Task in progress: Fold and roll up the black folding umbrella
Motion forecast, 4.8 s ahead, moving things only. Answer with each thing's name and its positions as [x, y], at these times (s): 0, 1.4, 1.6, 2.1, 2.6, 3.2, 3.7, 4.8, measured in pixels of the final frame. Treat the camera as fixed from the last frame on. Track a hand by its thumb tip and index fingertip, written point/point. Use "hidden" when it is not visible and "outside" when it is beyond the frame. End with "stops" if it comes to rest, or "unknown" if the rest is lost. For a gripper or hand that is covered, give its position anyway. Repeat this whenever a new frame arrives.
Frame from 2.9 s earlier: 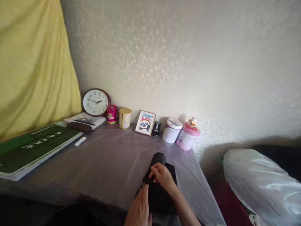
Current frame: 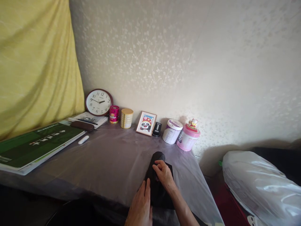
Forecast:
left hand: [145, 208]/[148, 183] [141, 204]/[149, 181] [142, 204]/[149, 180] [146, 204]/[148, 179] [146, 205]/[148, 180] [145, 203]/[147, 177] stops
right hand: [154, 165]/[154, 164] [155, 159]/[149, 160] [157, 154]/[153, 153] [174, 169]/[171, 172] [163, 173]/[164, 167] [153, 171]/[153, 165] [150, 170]/[147, 171] [168, 155]/[165, 153]

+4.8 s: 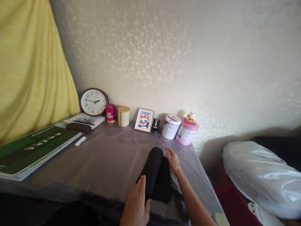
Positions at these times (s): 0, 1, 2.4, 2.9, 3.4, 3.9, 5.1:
right hand: [166, 150]/[164, 149] [160, 166]/[160, 162] [148, 168]/[143, 166] [149, 154]/[145, 154] [170, 157]/[167, 156] [164, 169]/[161, 164] [154, 161]/[156, 159]

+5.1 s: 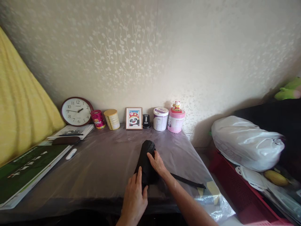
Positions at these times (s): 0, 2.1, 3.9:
left hand: [142, 184]/[140, 167] [155, 188]/[151, 169] unknown

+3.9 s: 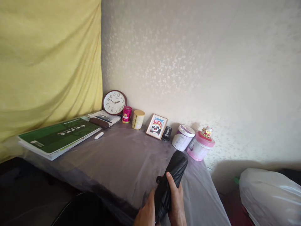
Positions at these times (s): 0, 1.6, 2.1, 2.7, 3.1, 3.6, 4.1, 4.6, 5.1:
black folding umbrella: [170, 183] [170, 187] [169, 187] [165, 184] [160, 184] [160, 184] [161, 184] [160, 184] [158, 186]
right hand: [169, 174]/[167, 173] [171, 175]/[167, 177] [170, 176]/[167, 176] [166, 177]/[164, 175] [162, 184]/[167, 175] [165, 189]/[164, 188] [167, 186]/[167, 183] [158, 178]/[157, 180] [163, 171]/[160, 169]

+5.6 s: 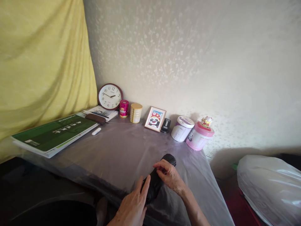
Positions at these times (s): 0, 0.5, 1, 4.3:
black folding umbrella: [157, 178] [159, 178] [154, 174] [166, 179]
left hand: [139, 207]/[149, 177] [138, 206]/[149, 179] [139, 193]/[143, 173] [147, 206]/[151, 179]
right hand: [159, 171]/[153, 168] [172, 175]/[165, 173] [180, 181]/[175, 182] [200, 181]/[195, 177]

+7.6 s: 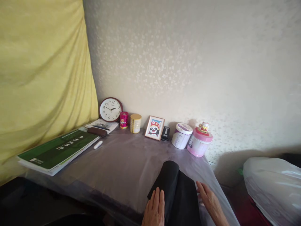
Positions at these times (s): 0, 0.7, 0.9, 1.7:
left hand: [154, 208]/[163, 192] [154, 216]/[162, 192] [153, 217]/[161, 192] [152, 221]/[161, 193]
right hand: [197, 185]/[194, 184] [179, 176]/[177, 172] [171, 171]/[169, 168] [161, 173]/[160, 172]

